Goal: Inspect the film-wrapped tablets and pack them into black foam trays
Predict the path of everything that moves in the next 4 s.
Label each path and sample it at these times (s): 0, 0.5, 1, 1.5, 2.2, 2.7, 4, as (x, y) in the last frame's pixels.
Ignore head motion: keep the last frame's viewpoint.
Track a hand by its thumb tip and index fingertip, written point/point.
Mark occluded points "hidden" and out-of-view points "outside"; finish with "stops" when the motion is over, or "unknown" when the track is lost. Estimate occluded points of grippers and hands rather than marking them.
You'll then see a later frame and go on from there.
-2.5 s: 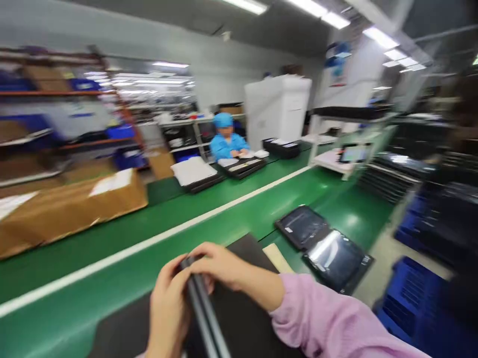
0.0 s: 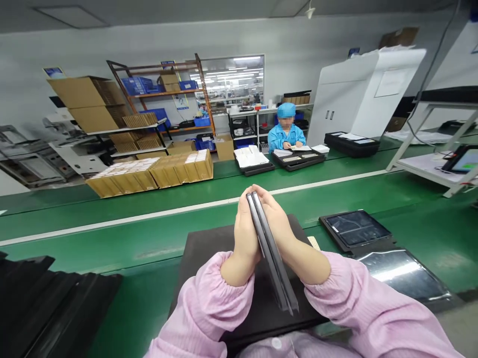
grey film-wrapped tablet: (267, 253) (272, 239) (273, 239) (263, 259) (274, 274) (267, 264) (255, 256)
grey film-wrapped tablet: (275, 252) (279, 237) (280, 237) (273, 257) (282, 272) (275, 263) hidden
left hand: (240, 195)/(254, 189) (245, 194)/(255, 188) (246, 197)/(250, 189) (243, 207)/(243, 193) (250, 209)/(250, 196) (254, 217)/(255, 212) (246, 290)/(243, 280)

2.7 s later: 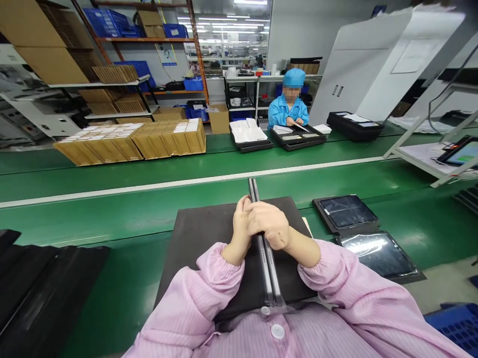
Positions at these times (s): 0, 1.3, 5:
grey film-wrapped tablet: (261, 249) (249, 240) (260, 201)
grey film-wrapped tablet: (270, 249) hidden (353, 241)
flat black foam tray: (238, 264) (238, 264) (298, 225)
left hand: (250, 199)/(250, 193) (238, 275)/(234, 262) unknown

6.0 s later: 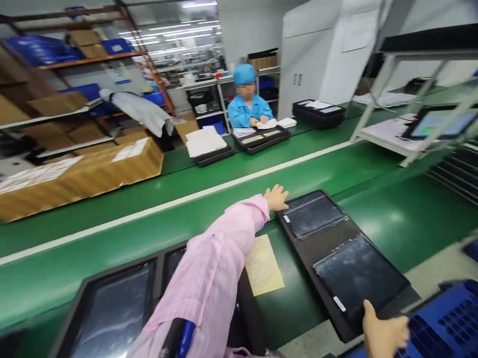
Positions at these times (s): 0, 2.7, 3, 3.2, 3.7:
grey film-wrapped tablet: (179, 266) (179, 266) (179, 266) (179, 266) (218, 319)
left hand: (286, 208)/(287, 195) (105, 320)/(112, 283) unknown
right hand: (362, 294)/(408, 305) (136, 297)/(142, 301) outside/(151, 349) (222, 246)/(225, 243) (217, 260)/(220, 267)

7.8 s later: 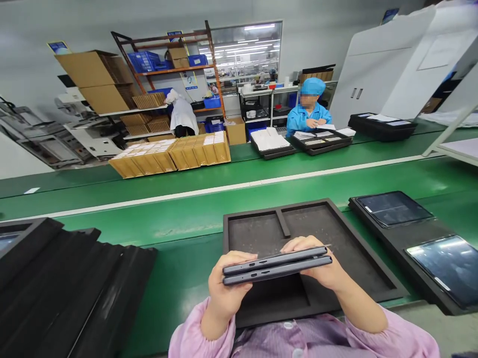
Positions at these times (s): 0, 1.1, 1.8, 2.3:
grey film-wrapped tablet: (278, 271) (283, 270) (275, 274) (273, 281)
grey film-wrapped tablet: (275, 260) (281, 259) (275, 263) (273, 271)
left hand: (250, 287)/(246, 264) (243, 275)/(244, 257) (243, 282)/(244, 257) (243, 292)/(244, 260)
right hand: (299, 272)/(295, 256) (290, 260)/(281, 249) (287, 260)/(267, 264) (282, 273)/(255, 268)

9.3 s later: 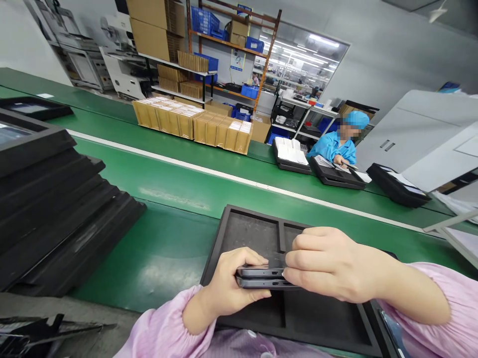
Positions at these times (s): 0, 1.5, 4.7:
grey film-wrapped tablet: (288, 272) (286, 269) outside
left hand: (273, 304)/(262, 276) (272, 299)/(260, 272) outside

